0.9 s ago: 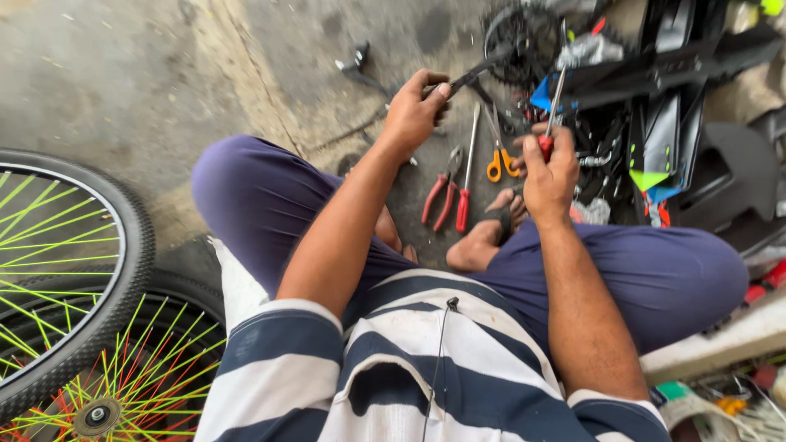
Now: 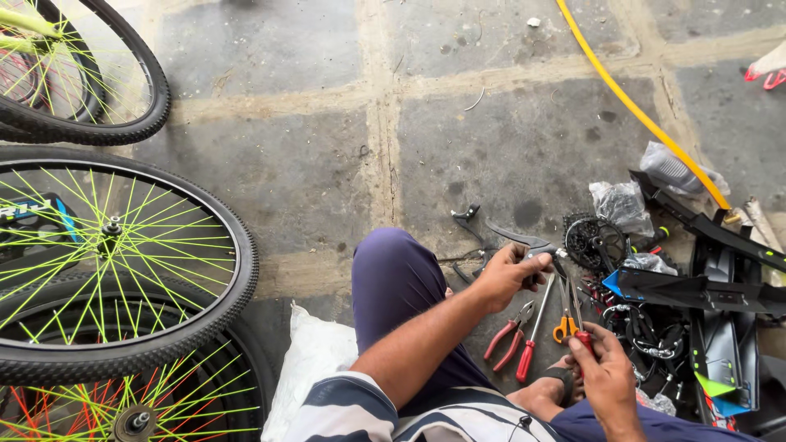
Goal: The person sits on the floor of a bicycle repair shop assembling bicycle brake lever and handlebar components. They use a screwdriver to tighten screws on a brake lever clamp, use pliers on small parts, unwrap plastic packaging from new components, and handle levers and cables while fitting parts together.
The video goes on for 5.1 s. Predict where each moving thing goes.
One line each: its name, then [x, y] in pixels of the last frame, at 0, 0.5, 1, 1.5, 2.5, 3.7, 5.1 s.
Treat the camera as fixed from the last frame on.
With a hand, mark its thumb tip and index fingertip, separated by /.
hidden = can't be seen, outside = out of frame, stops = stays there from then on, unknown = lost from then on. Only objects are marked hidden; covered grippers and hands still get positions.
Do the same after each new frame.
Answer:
red-handled screwdriver: [577, 319] [572, 313] [581, 315] [564, 317] [563, 314] [561, 307] [552, 329]
black brake lever: [531, 246] [535, 244] [536, 248] [530, 251] [540, 254] [513, 246] [524, 267]
left hand: [542, 256]/[539, 259] [554, 260]/[522, 255] [555, 267]/[522, 252] [553, 276]/[517, 256] [552, 264]/[529, 247] [543, 266]/[511, 235] [546, 277]/[518, 257]
right hand: [576, 342]/[581, 326] [575, 342]/[580, 324] [580, 343]/[590, 322] [566, 343]/[574, 321] [576, 326]/[566, 316] [568, 337]/[572, 316] [552, 351]/[560, 333]

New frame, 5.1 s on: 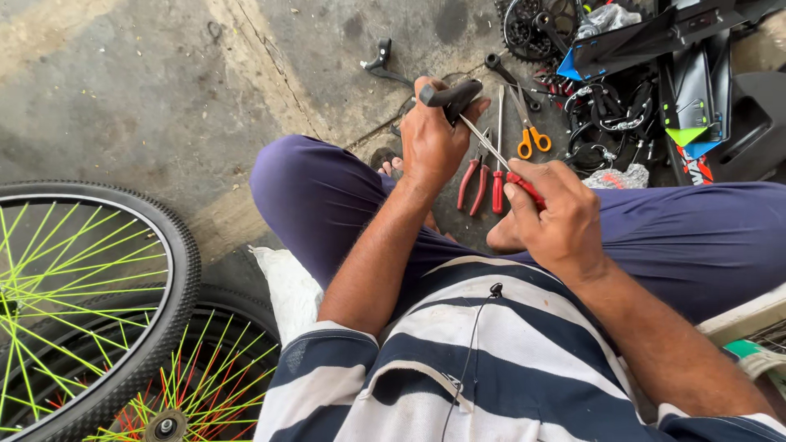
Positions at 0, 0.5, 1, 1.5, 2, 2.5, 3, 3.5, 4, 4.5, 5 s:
red-handled screwdriver: [505, 166] [494, 156] [507, 161] [510, 156] [518, 144] [511, 163] [497, 164] [481, 187] [481, 187] [481, 187] [470, 186]
black brake lever: [456, 98] [460, 95] [467, 83] [458, 85] [457, 85] [455, 94] [482, 65] [539, 79] [528, 53] [510, 106] [511, 104]
black brake lever: hidden hidden hidden hidden hidden hidden hidden [425, 142] [425, 142] [425, 142] [444, 112]
left hand: [485, 98]/[445, 88] [486, 102]/[443, 89] [491, 97]/[454, 83] [492, 98]/[461, 82] [449, 71]/[465, 88] [439, 65]/[473, 92] [483, 90]/[487, 71] [536, 100]/[517, 109] [535, 99]/[500, 85] [507, 140]/[483, 126] [448, 131]/[418, 118]
right hand: [513, 187]/[516, 163] [508, 194]/[509, 163] [513, 170]/[508, 155] [516, 179]/[521, 154] [527, 162]/[527, 146] [516, 171]/[519, 153] [507, 154]/[513, 135] [529, 123]/[532, 120] [520, 109]/[510, 99] [521, 134]/[529, 120] [479, 207]/[478, 186]

